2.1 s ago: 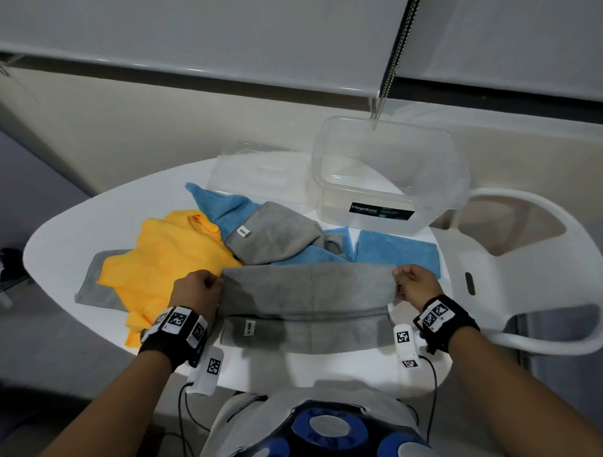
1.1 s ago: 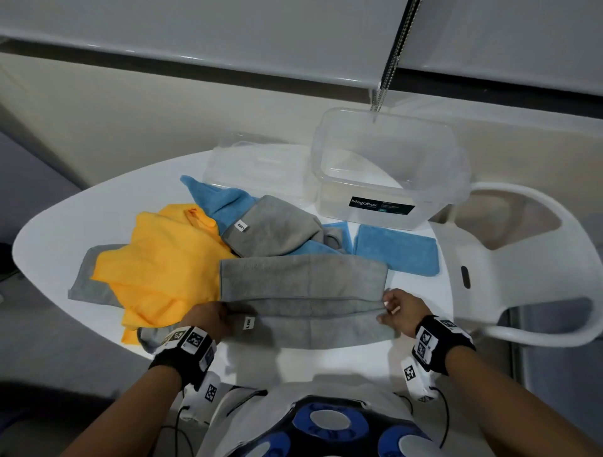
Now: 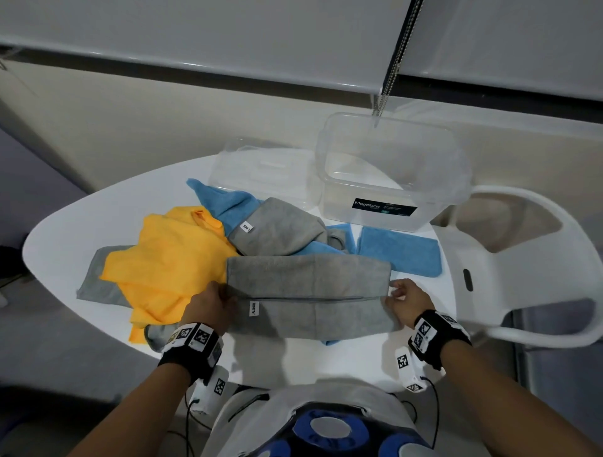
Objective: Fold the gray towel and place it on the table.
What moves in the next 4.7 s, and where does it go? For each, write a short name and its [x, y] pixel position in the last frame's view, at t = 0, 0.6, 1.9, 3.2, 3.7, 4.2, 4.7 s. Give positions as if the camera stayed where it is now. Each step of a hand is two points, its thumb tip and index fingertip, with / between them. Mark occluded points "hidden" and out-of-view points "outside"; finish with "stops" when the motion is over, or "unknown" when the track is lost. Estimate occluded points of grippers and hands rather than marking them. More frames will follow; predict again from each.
gray towel: [311, 298] [313, 298] [284, 279] [285, 283] [286, 293] stops
left hand: [233, 299]/[225, 296] [244, 289]/[236, 296] [216, 267]/[208, 252] [287, 391]/[306, 364] [275, 351]/[277, 345] [274, 352]/[274, 346] [262, 353]/[261, 329]
right hand: [385, 298]/[391, 288] [374, 284]/[381, 285] [358, 286]/[361, 276] [370, 301]/[347, 309] [350, 333]/[346, 326] [355, 330]/[348, 328] [345, 327]/[335, 314]

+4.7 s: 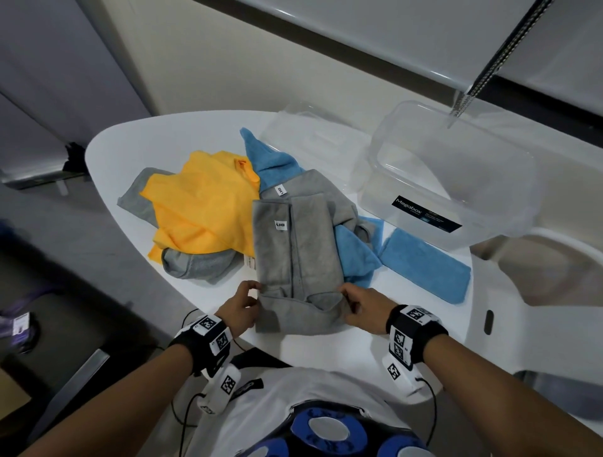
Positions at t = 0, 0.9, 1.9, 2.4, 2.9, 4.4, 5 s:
gray towel: [298, 266] [298, 261] [298, 260] [298, 261] [296, 258] [294, 283] [295, 282]
left hand: [256, 310]/[263, 289] [263, 283]/[266, 277] [258, 283]/[257, 276] [267, 334]/[280, 299] [269, 301]/[277, 290] [254, 294]/[254, 282] [269, 330]/[279, 291]
right hand: [342, 317]/[337, 301] [335, 280]/[343, 286] [333, 274]/[356, 289] [355, 330]/[331, 301] [340, 318]/[330, 298] [330, 286]/[336, 275] [331, 327]/[314, 295]

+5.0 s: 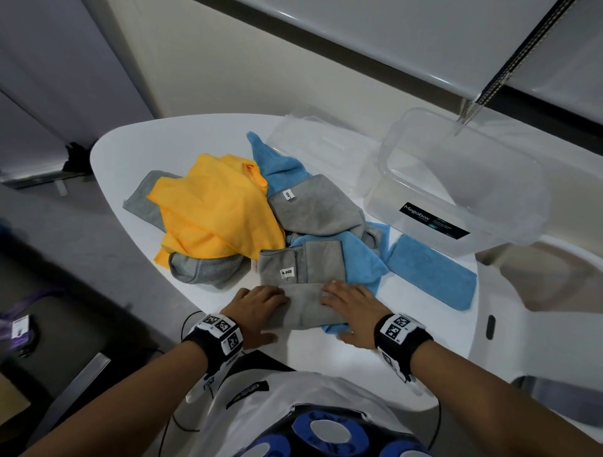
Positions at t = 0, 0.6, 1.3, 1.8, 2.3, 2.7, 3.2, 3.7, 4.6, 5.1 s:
gray towel: [302, 287] [305, 300] [295, 283] [289, 270] [296, 263] [290, 259] [294, 270] [327, 237] [544, 286] [543, 273]
left hand: [277, 336]/[287, 297] [266, 301]/[268, 290] [270, 281]/[265, 268] [266, 277]/[266, 265] [294, 306]/[292, 274] [288, 304]/[281, 274] [279, 287]/[271, 267] [299, 260]/[298, 252] [393, 288]/[395, 273] [396, 291]/[397, 280]
right hand: [339, 333]/[322, 301] [343, 307]/[337, 293] [337, 281]/[338, 269] [335, 281]/[334, 254] [311, 316]/[310, 269] [311, 310]/[312, 269] [328, 289]/[328, 269] [352, 284]/[351, 272] [449, 321]/[463, 309] [441, 330]/[443, 313]

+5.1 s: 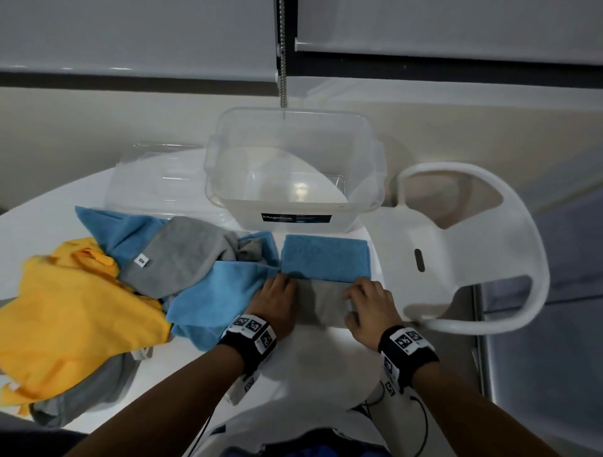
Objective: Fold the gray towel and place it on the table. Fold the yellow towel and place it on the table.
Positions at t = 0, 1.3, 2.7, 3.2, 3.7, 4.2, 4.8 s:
gray towel: [322, 302] [119, 432] stops
yellow towel: [74, 322] [63, 309] [100, 317] [80, 252] [70, 266] [55, 219] [143, 319]
left hand: [296, 302]/[295, 288] [108, 362]/[107, 337] [1, 290]/[20, 274] outside outside outside [35, 325]/[34, 337]
right hand: [351, 316]/[347, 298] [168, 338]/[167, 335] [140, 237]/[123, 233] [187, 176]/[177, 174] [197, 197]/[201, 198] [189, 145]/[189, 137] [206, 344]/[222, 333]

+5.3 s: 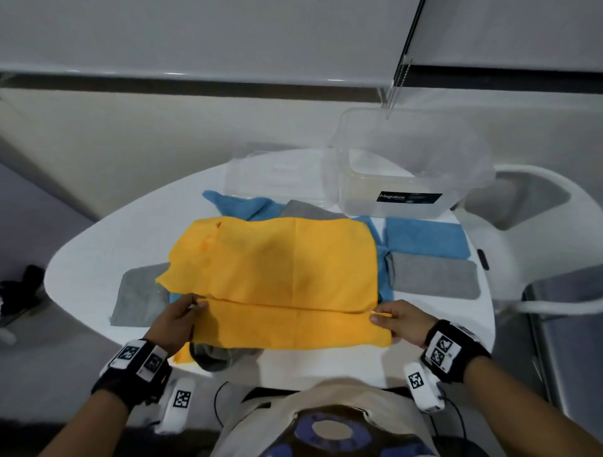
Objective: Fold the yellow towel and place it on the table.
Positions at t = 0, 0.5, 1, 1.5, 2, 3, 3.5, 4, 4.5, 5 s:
yellow towel: [290, 285] [290, 274] [285, 270] [283, 291] [284, 290] [286, 276] [283, 272] [289, 282] stops
left hand: [203, 301]/[205, 309] [177, 266]/[180, 270] [177, 162]/[185, 165] [205, 285]/[196, 279] [214, 359]/[206, 316] [196, 319]/[201, 313] [193, 299]/[193, 298] [204, 290]/[208, 298] [196, 285]/[200, 295] [203, 286]/[200, 292]
right hand: [370, 315]/[368, 322] [390, 270]/[391, 277] [383, 174]/[381, 179] [382, 289]/[380, 279] [344, 356]/[347, 339] [370, 327]/[359, 321] [363, 319]/[364, 315] [364, 304]/[366, 300] [365, 294]/[364, 295] [364, 294]/[370, 299]

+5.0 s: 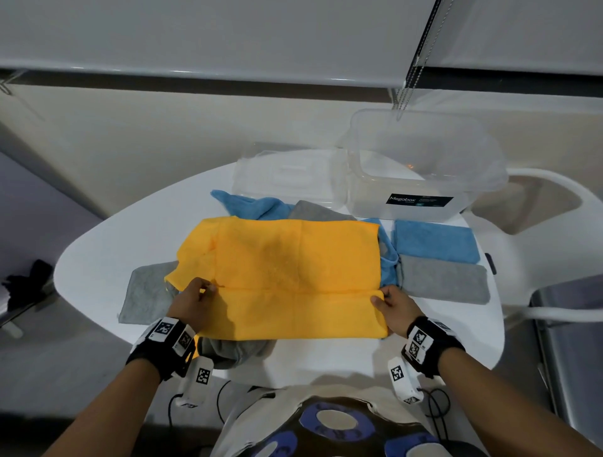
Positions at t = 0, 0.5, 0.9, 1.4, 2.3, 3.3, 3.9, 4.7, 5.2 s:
yellow towel: [298, 280] [296, 280] [298, 280] [295, 289] [293, 294] [295, 297] stops
left hand: [212, 285]/[209, 291] [213, 248]/[210, 247] [227, 222]/[219, 212] [208, 253]/[212, 246] [216, 321]/[204, 308] [204, 293]/[202, 292] [217, 279]/[211, 284] [206, 285]/[201, 284] [214, 284]/[208, 287]
right hand: [372, 296]/[378, 302] [384, 261]/[387, 261] [370, 233]/[375, 218] [382, 263]/[381, 258] [366, 330]/[380, 326] [372, 309]/[385, 314] [379, 295]/[388, 303] [382, 301]/[392, 311] [375, 299]/[383, 307]

